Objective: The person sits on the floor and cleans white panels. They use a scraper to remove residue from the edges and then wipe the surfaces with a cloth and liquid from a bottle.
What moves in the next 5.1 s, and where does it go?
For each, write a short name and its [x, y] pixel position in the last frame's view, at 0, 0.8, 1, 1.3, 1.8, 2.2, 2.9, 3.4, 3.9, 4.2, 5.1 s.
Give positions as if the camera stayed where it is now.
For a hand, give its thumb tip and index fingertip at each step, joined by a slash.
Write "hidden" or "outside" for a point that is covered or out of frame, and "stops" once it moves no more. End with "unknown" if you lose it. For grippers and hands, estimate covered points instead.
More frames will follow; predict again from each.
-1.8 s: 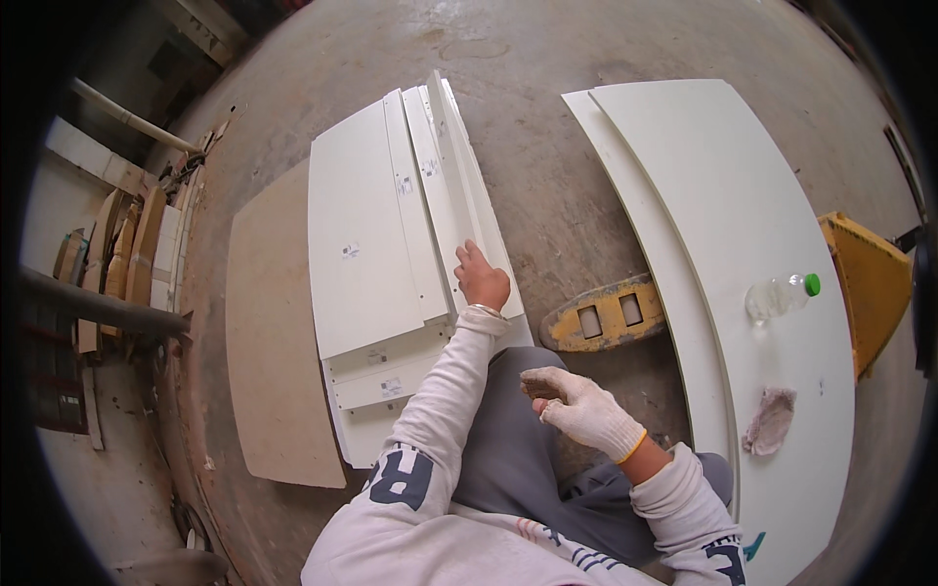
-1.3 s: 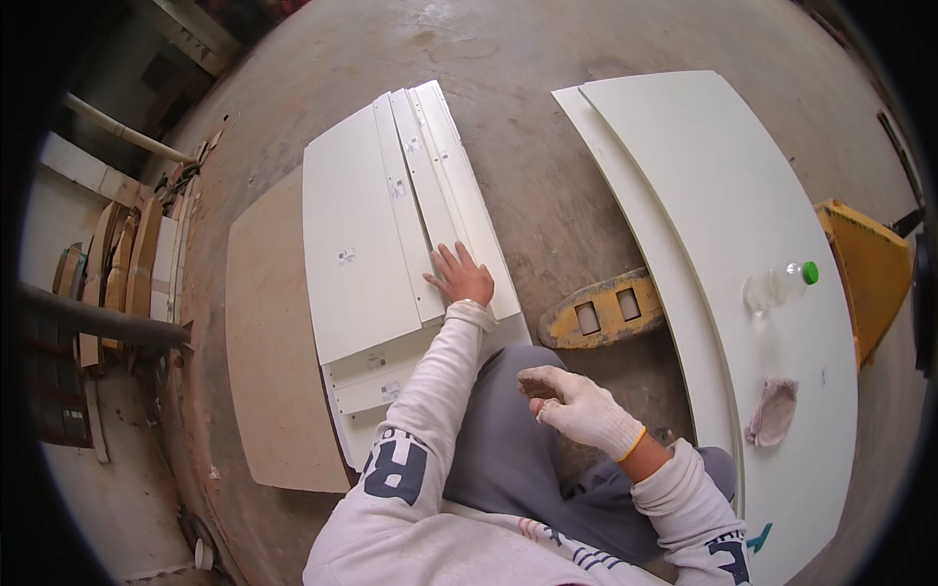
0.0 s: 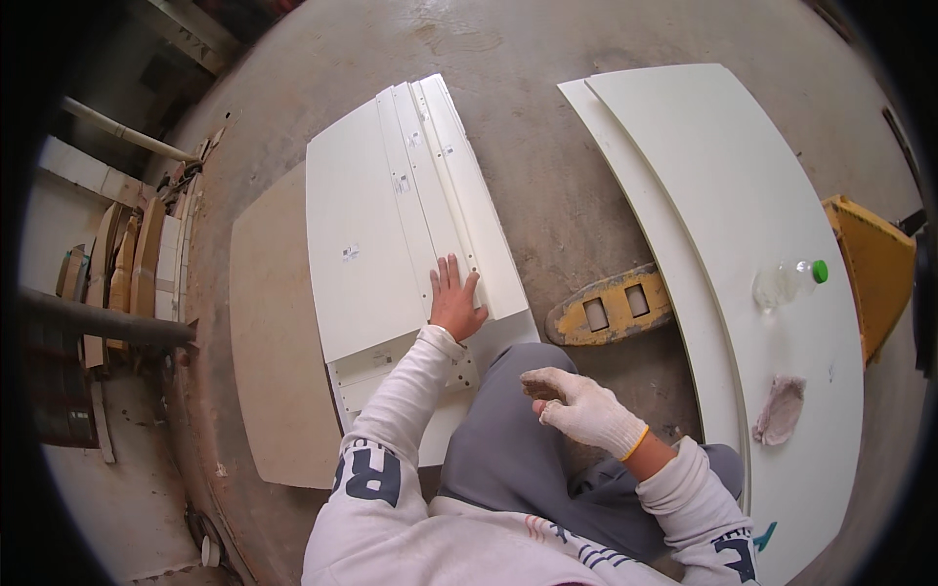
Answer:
yellow air blow gun: hidden hidden hidden hidden hidden hidden hidden [677, 533] [677, 533] [673, 546] [757, 390]
left hand: [481, 307]/[474, 275] [472, 271]/[441, 243] [472, 267]/[439, 241] [441, 266]/[416, 245] [437, 279]/[414, 257] [432, 279]/[413, 255] [405, 276]/[393, 256] [408, 259]/[395, 239] [405, 246]/[393, 226] [409, 247]/[394, 227] [414, 273]/[401, 250]
right hand: [538, 407]/[528, 381] [551, 408]/[532, 380] [553, 406]/[533, 378] [549, 401]/[537, 374] [553, 403]/[541, 374] [671, 383]/[676, 324] unknown

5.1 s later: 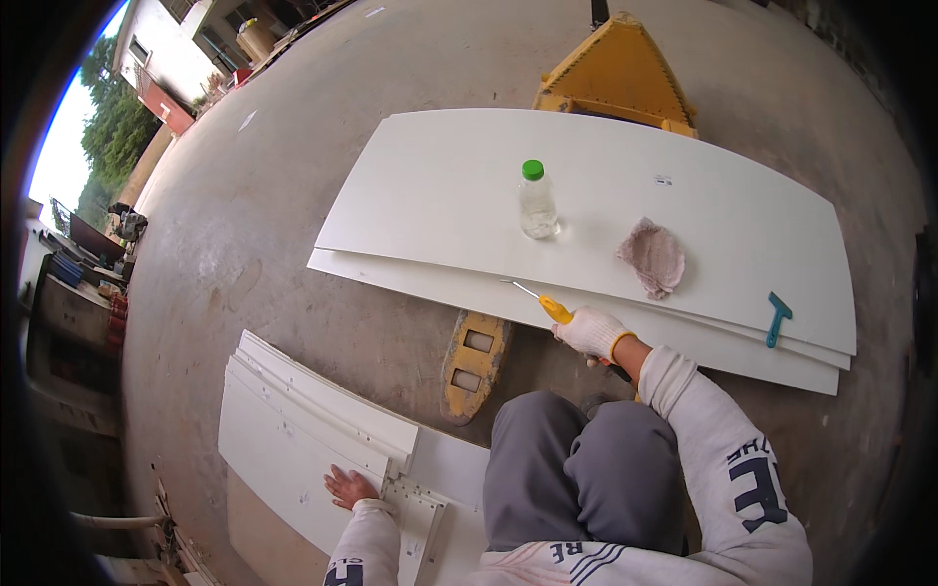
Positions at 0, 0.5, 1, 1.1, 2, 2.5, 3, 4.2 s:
yellow air blow gun: [555, 309] [495, 279] [494, 297] [474, 302] [378, 279] [377, 283] [398, 270] [710, 235]
left hand: [352, 472]/[331, 466] [359, 470]/[335, 463] [359, 470]/[335, 463] [359, 469]/[336, 462] [369, 481]/[344, 473] [370, 483]/[344, 475] [367, 477]/[342, 470] [353, 464]/[333, 457]
right hand: [555, 328]/[574, 339] [517, 299]/[532, 307] [519, 315]/[528, 321] [504, 314]/[513, 322] [403, 293]/[408, 297] [404, 294]/[407, 298] [417, 282]/[426, 286] [693, 252]/[700, 263]

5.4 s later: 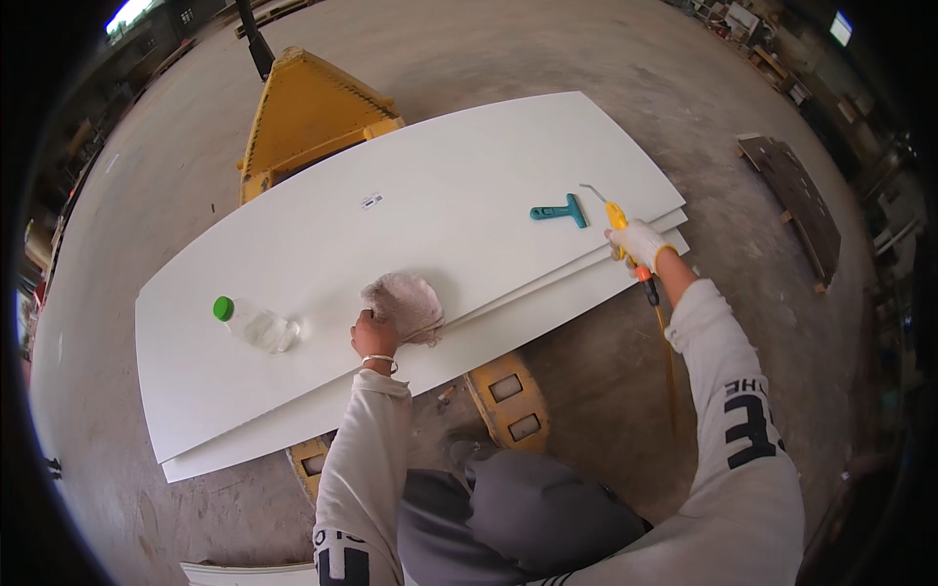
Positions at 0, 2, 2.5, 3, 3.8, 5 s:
yellow air blow gun: [617, 218] [527, 371] [664, 319] [640, 309] [618, 340] [618, 340]
pinkish cleaning cloth: [403, 306] [337, 473] [317, 518] [307, 438] [591, 370] [556, 219]
left hand: [387, 319]/[376, 314] [332, 491]/[314, 483] [315, 523]/[302, 516] [291, 439]/[279, 425] [576, 381]/[575, 357] [435, 398]/[424, 354]
right hand: [608, 236]/[615, 247] [532, 387]/[543, 383] [654, 329]/[657, 329] [630, 334]/[638, 321] [610, 372]/[577, 338] [570, 245]/[558, 221]

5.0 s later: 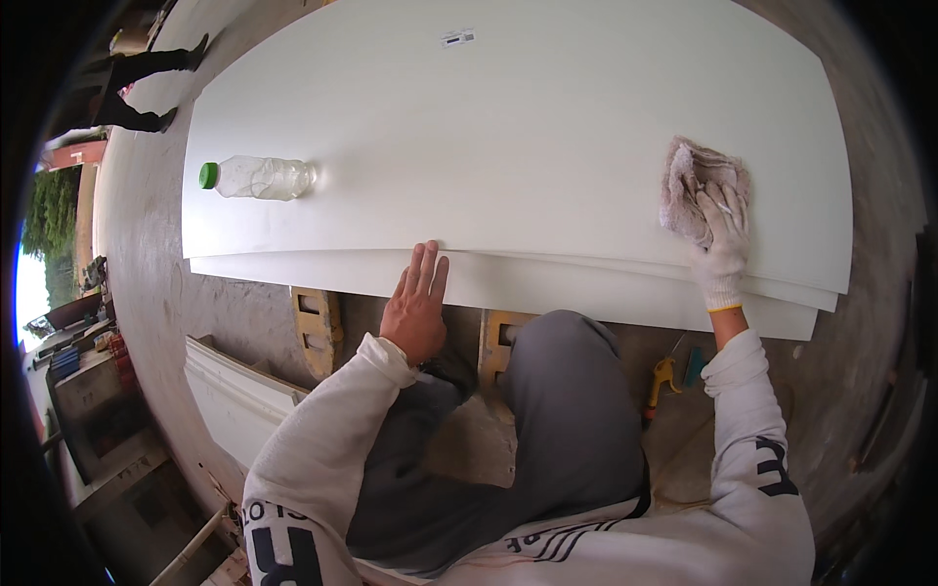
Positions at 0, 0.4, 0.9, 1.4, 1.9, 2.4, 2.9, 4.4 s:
pinkish cleaning cloth: [702, 190] [700, 169] [704, 165] [683, 162] [692, 165] [710, 158] [679, 143] [679, 143]
teal scraper: [693, 368] [693, 368] [693, 368] [693, 368] [693, 368] [693, 368] [693, 368] [746, 310]
left hand: [430, 313]/[441, 260] [451, 315]/[457, 286] [466, 328]/[471, 298] [453, 304]/[455, 253] [475, 298]/[470, 251] [508, 308]/[517, 263] [502, 276]/[537, 237] [624, 312]/[629, 266]
right hand: [698, 229]/[703, 193] [710, 210]/[708, 170] [719, 202]/[724, 169] [691, 183]/[688, 143] [703, 188]/[698, 153] [698, 181]/[711, 149] [687, 348]/[714, 320] [739, 334]/[758, 319]

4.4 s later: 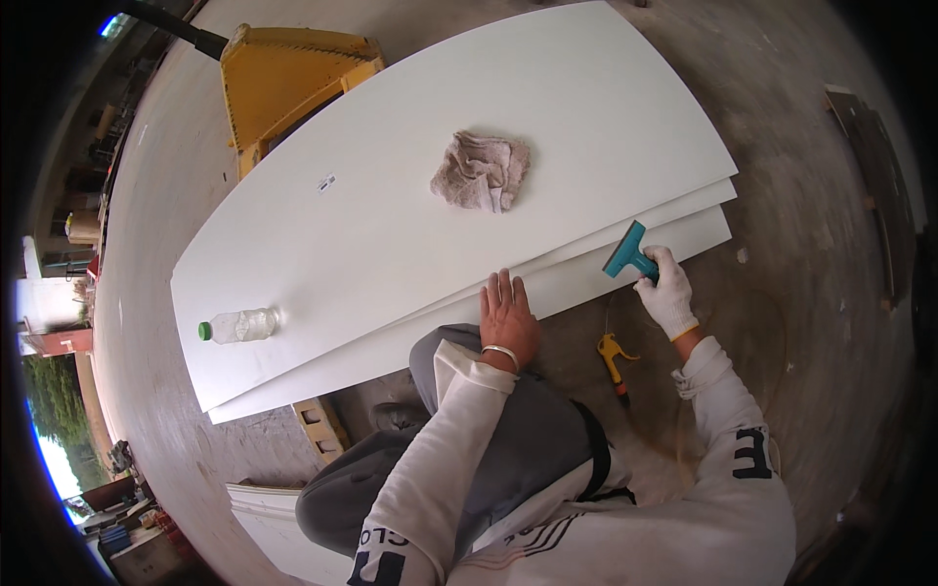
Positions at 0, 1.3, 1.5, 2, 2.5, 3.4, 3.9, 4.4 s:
teal scraper: [630, 253] [620, 346] [626, 351] [645, 347] [678, 279] [668, 208] [651, 207] [660, 197]
left hand: [524, 316]/[509, 279] [605, 282]/[603, 236] [613, 283]/[615, 244] [630, 278]/[625, 231] [627, 274]/[623, 230] [569, 295]/[564, 265] [561, 285]/[556, 261] [562, 297]/[557, 285]
right hand: [642, 276]/[649, 253] [603, 354]/[607, 341] [611, 364]/[615, 350] [633, 354]/[644, 341] [671, 299]/[685, 271] [692, 219]/[677, 178] [675, 208]/[662, 201] [694, 200]/[660, 187]

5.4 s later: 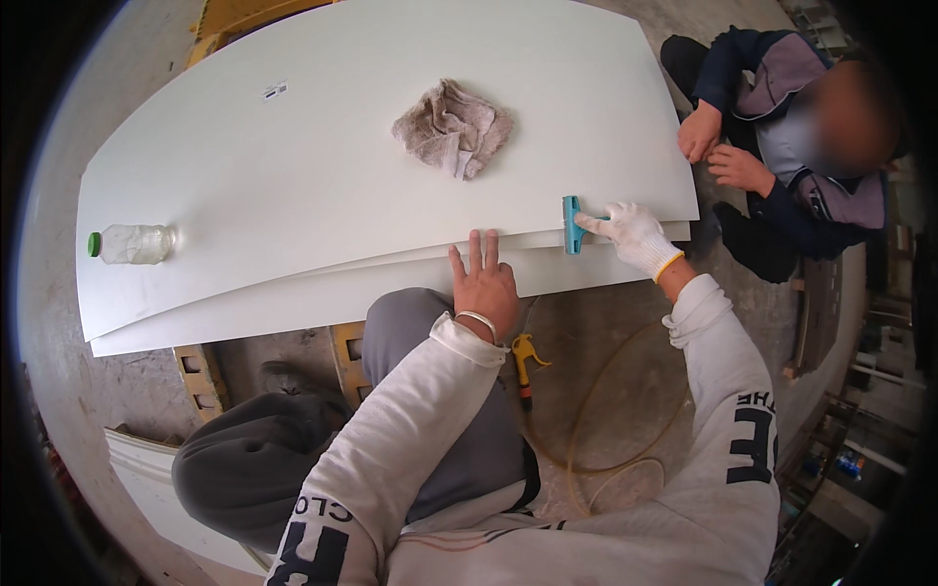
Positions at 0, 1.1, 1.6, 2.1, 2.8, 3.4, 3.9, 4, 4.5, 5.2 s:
teal scraper: [576, 224] [410, 236] [449, 238] [410, 244] [329, 258] [270, 271] [239, 280] [234, 281] [206, 288] [162, 303]
left hand: [503, 286]/[496, 279] [425, 418]/[422, 399] [332, 474]/[324, 424] [327, 502]/[312, 449] [314, 503]/[294, 450] [311, 504]/[296, 456] [311, 505]/[295, 458] [309, 503]/[295, 457] [259, 500]/[235, 443] [193, 383]/[191, 384]
right hand: [622, 232]/[579, 221] [454, 231]/[414, 226] [492, 246]/[455, 236] [447, 251]/[410, 244] [367, 261]/[336, 254] [296, 270]/[278, 266] [260, 278]/[249, 274] [254, 278]/[244, 274] [221, 285]/[214, 282] [173, 299]/[167, 296]

